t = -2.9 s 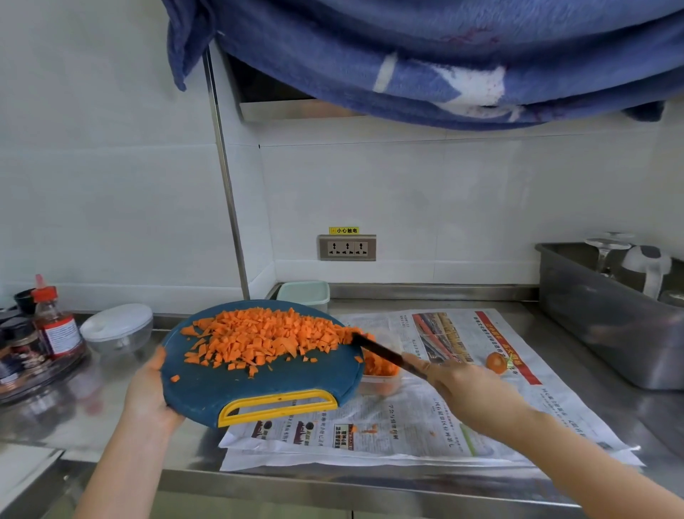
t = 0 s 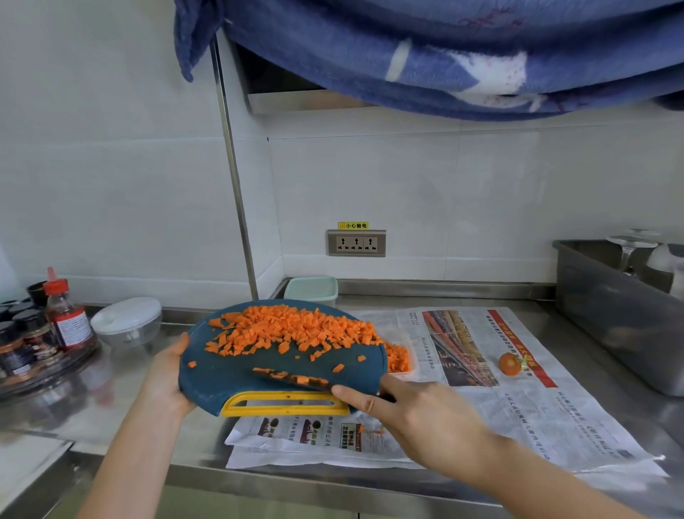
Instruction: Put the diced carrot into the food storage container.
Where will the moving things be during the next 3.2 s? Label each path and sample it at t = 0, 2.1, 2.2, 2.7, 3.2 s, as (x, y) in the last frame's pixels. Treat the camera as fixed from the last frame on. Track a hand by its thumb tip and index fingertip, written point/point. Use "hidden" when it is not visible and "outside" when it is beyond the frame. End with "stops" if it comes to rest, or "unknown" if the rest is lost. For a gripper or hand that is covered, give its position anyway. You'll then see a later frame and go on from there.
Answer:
round blue cutting board with yellow handle: (282, 361) (302, 377) (307, 378) (290, 399) (287, 398)
black kitchen knife: (326, 384) (352, 375) (346, 389) (365, 373) (385, 364)
diced carrot: (286, 330) (312, 333) (314, 334) (300, 341) (300, 341)
left hand: (182, 332)/(214, 331) (222, 327)/(238, 341) (230, 327)/(244, 342) (214, 331)/(232, 347) (208, 331)/(225, 347)
right hand: (399, 424)/(342, 365) (412, 397)/(365, 366) (407, 407)/(355, 376) (436, 442)/(375, 363) (468, 427)/(403, 364)

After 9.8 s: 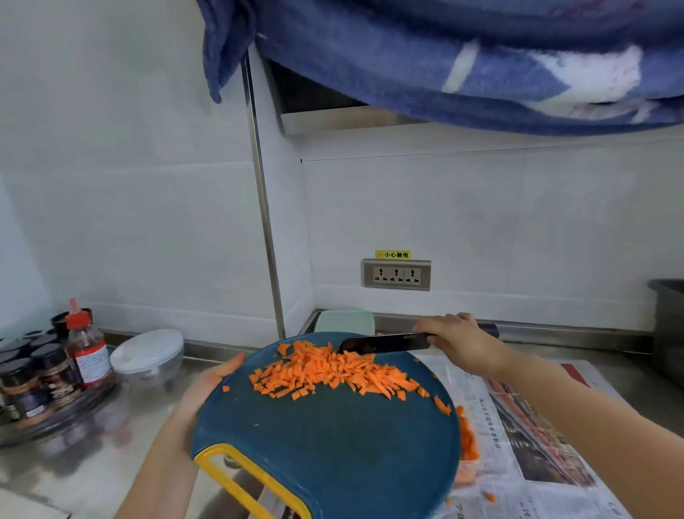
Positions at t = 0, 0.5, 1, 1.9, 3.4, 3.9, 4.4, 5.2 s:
black kitchen knife: (408, 342) (401, 353) (431, 370) (469, 389) (366, 335) (390, 345) (406, 361) (463, 387)
diced carrot: (329, 370) (300, 372) (294, 367) hidden (337, 369) (332, 376) (329, 391) (330, 399)
right hand: (431, 332)/(412, 333) (424, 345)/(409, 348) (455, 366)/(440, 368) (507, 383)/(471, 365) (391, 325)/(374, 327) (415, 336)/(397, 337) (431, 350)/(411, 347) (492, 384)/(463, 371)

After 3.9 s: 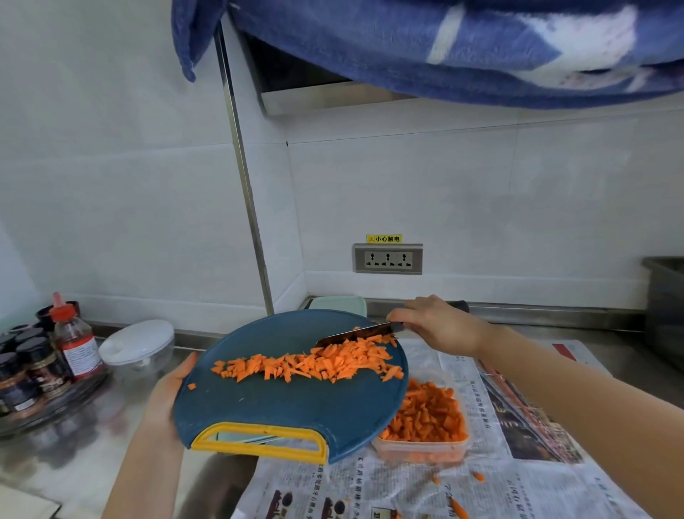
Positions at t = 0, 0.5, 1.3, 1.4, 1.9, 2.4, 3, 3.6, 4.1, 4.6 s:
round blue cutting board with yellow handle: hidden (282, 396) (280, 395) (274, 394) (258, 397) (254, 387) (268, 389) (344, 380) (365, 389) (354, 387)
black kitchen knife: (379, 330) (395, 346) (453, 369) (458, 368) (467, 364) (465, 383) (461, 382) (372, 290) (296, 315) (315, 329)
diced carrot: (321, 363) (317, 378) (319, 386) (308, 384) (288, 374) (284, 364) (304, 370) (377, 368) (397, 378) (392, 373)
right hand: (404, 320)/(387, 321) (421, 333)/(401, 332) (482, 366)/(453, 353) (491, 367)/(460, 352) (506, 360)/(468, 337) (505, 382)/(462, 356) (499, 376)/(463, 364) (403, 286)/(378, 287) (329, 292)/(305, 298) (347, 307)/(322, 313)

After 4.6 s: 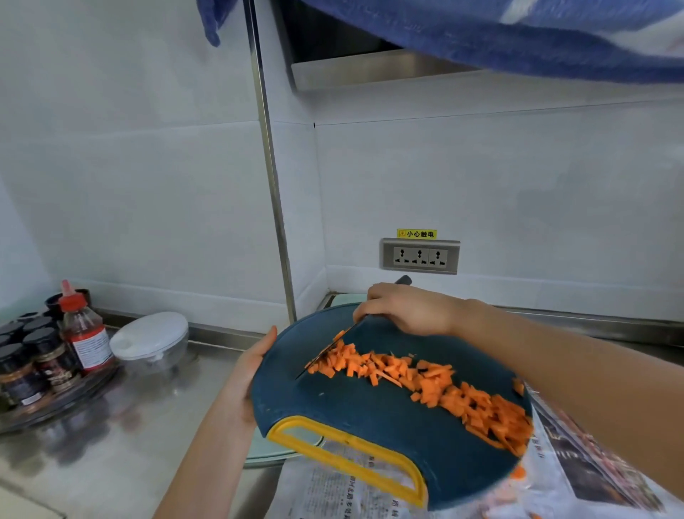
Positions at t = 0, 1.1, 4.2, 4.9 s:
round blue cutting board with yellow handle: (389, 402) (324, 400) (334, 408) (289, 418)
black kitchen knife: (344, 333) (411, 359) (451, 374) (453, 374)
diced carrot: (433, 388) (414, 402) (481, 437) (475, 445)
left hand: (279, 328)/(309, 341) (229, 371)/(246, 372) (231, 401)/(251, 404) (181, 418)/(199, 414)
right hand: (381, 310)/(352, 315) (453, 339)/(420, 344) (466, 366)/(446, 367) (482, 354)/(454, 355)

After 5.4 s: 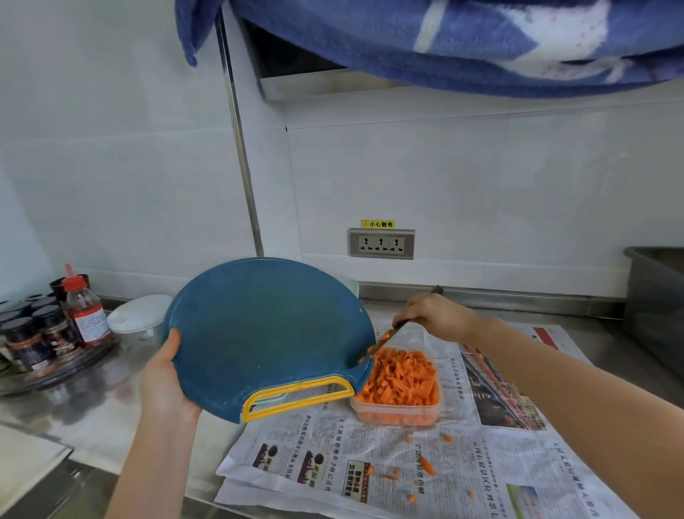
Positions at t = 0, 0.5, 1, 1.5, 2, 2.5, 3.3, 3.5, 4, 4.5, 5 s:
round blue cutting board with yellow handle: (269, 337) (273, 315) (258, 305) (256, 304) (261, 306) (409, 304) (498, 338) (503, 332) stops
black kitchen knife: (391, 332) (396, 295) (412, 325) (416, 304) (437, 296) (568, 291) (543, 329) (523, 337) (456, 368) (461, 352) (451, 370)
left hand: (184, 325)/(201, 319) (183, 310)/(204, 307) (175, 301)/(196, 298) (175, 294)/(198, 289) (183, 295)/(208, 285) (331, 272)/(340, 275) (411, 289)/(410, 314) (389, 264)/(380, 273) (456, 387)/(446, 325) (420, 374)/(387, 301) (450, 412)/(461, 335)
right hand: (408, 320)/(393, 325) (424, 288)/(401, 288) (434, 316)/(416, 316) (442, 301)/(417, 300) (461, 305)/(452, 311) (574, 294)/(562, 297) (550, 333)/(538, 327) (527, 330)/(514, 333) (462, 355)/(452, 371) (496, 364)/(483, 349) (503, 410)/(482, 382)

